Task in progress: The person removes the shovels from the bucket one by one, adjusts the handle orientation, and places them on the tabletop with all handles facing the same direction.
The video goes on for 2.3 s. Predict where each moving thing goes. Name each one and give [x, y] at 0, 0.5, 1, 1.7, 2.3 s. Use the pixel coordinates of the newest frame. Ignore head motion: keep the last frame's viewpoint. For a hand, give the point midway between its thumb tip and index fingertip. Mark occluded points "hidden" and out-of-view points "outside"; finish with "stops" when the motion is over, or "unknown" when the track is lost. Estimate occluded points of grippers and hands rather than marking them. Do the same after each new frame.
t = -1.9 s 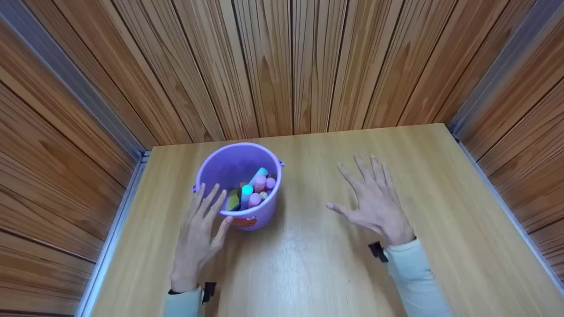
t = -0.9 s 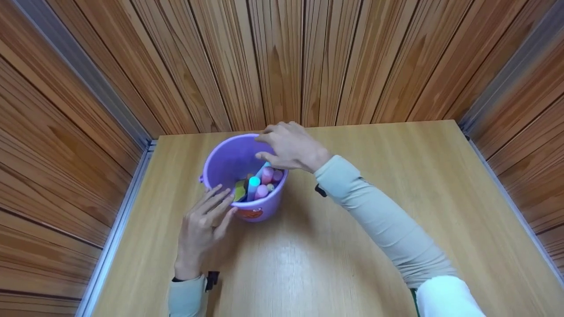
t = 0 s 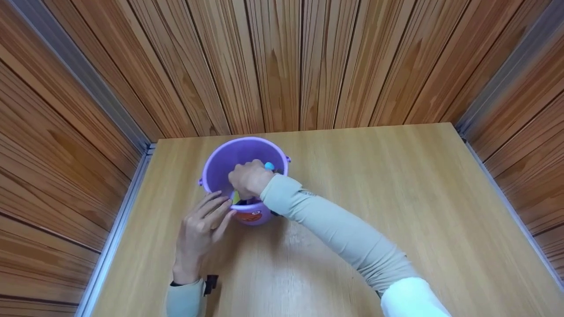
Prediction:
yellow toy shovel with wooden handle: [235, 196] [236, 198] [234, 190] [234, 175] [260, 146]
right hand: [248, 190] [240, 185] [245, 179] [259, 171] [285, 159]

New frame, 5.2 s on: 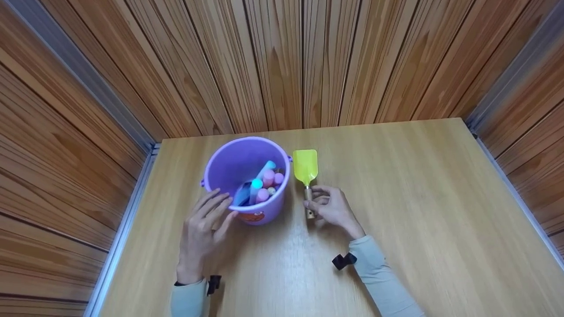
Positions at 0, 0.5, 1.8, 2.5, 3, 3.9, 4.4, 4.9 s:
yellow toy shovel with wooden handle: [307, 180] [306, 186] [303, 195] [302, 200] stops
right hand: [310, 198] [311, 201] [307, 208] [309, 208] [313, 175] [251, 156] [256, 171] [265, 170]

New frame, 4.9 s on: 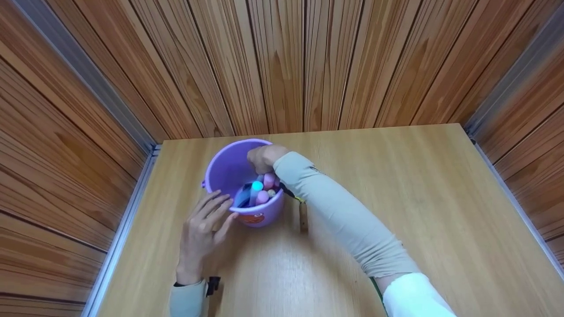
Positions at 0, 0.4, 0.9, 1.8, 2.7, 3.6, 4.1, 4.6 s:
blue plastic toy shovel: [250, 186] [251, 185] [247, 175] [265, 147] [300, 154] [319, 171] [324, 180] [325, 189]
right hand: [265, 172] [263, 172] [270, 175] [293, 160] [313, 178] [325, 193] [328, 200] [329, 204]

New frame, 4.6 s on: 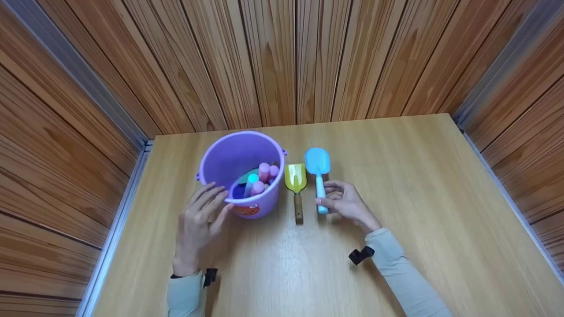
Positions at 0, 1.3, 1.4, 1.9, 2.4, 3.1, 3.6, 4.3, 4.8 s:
blue plastic toy shovel: [319, 178] [320, 186] [321, 185] [322, 185] [323, 185] [317, 199] stops
right hand: [323, 193] [323, 198] [323, 198] [325, 200] [324, 203] [321, 191] [303, 162] [270, 149] [253, 154]

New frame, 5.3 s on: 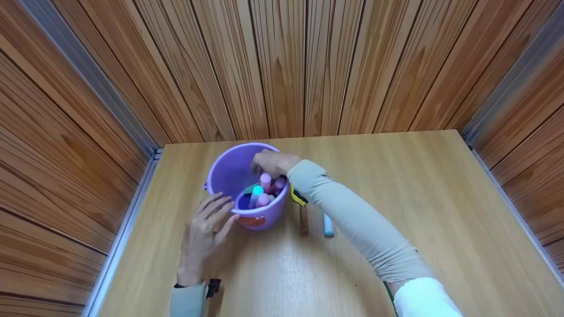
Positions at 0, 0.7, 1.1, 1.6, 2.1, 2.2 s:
green toy shovel with wooden handle: [253, 186] [248, 187] [253, 180] [255, 173] [259, 160] [263, 156]
right hand: [262, 176] [271, 186] [270, 179] [268, 174] [275, 164] [278, 163]

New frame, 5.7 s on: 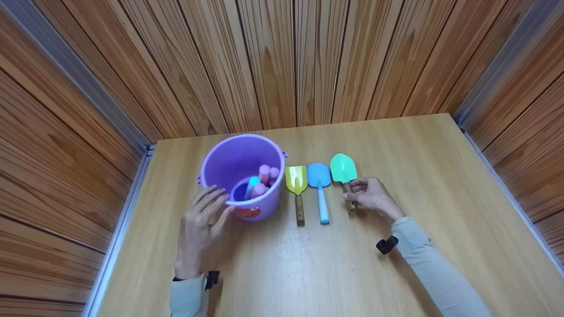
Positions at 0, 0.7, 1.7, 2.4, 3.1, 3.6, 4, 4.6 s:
green toy shovel with wooden handle: [345, 180] [345, 187] [345, 188] [343, 199] stops
right hand: [350, 192] [350, 196] [351, 196] [336, 161] [296, 135] [262, 134] [237, 163] [246, 187]

